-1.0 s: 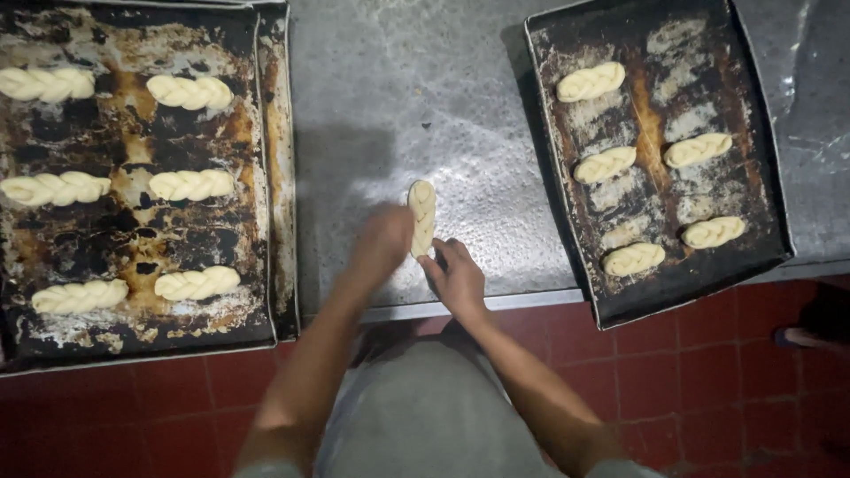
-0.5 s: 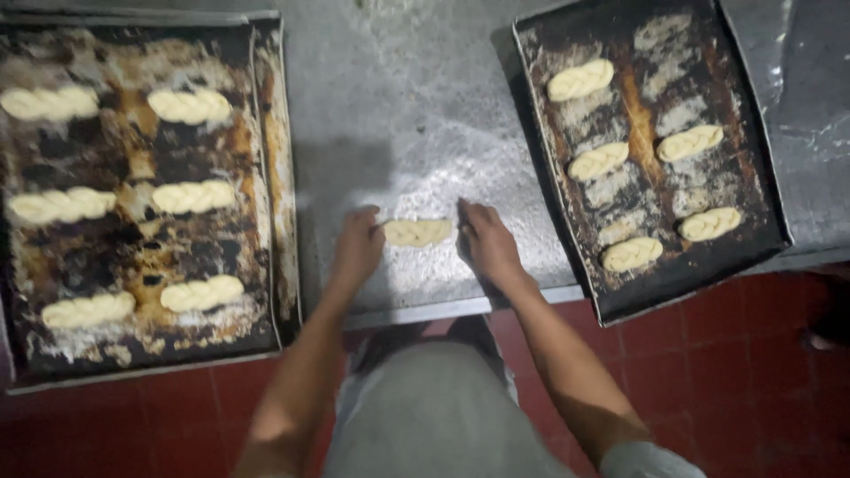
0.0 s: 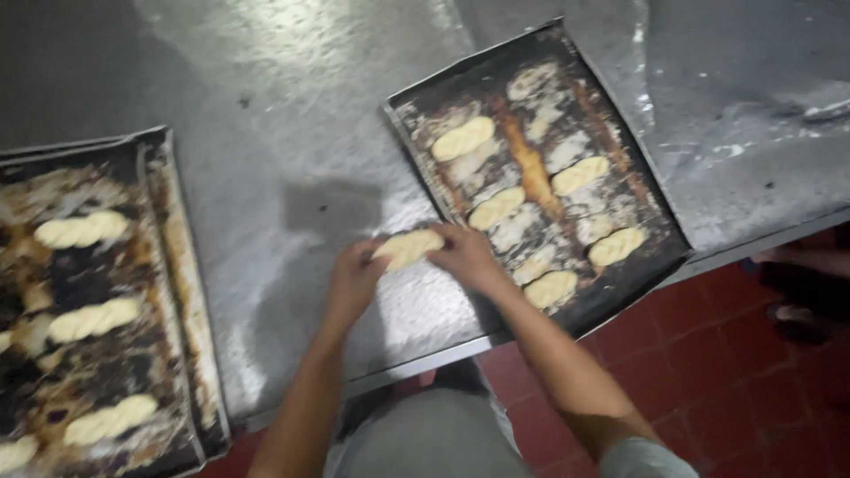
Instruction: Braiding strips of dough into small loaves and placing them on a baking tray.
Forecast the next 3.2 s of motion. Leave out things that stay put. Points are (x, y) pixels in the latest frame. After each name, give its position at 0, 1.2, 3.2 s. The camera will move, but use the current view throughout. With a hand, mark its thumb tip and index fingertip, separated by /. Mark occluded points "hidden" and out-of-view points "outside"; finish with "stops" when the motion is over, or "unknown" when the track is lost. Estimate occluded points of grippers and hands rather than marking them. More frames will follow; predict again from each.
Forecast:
braided dough loaf: (408, 248) (536, 98) (536, 98)
small black baking tray with loaves: (539, 190) (547, 198) (460, 246)
left hand: (389, 253)/(381, 242) (177, 465)/(149, 443) unknown
right hand: (425, 254)/(430, 227) (582, 311)/(568, 307) (507, 407)/(501, 423)

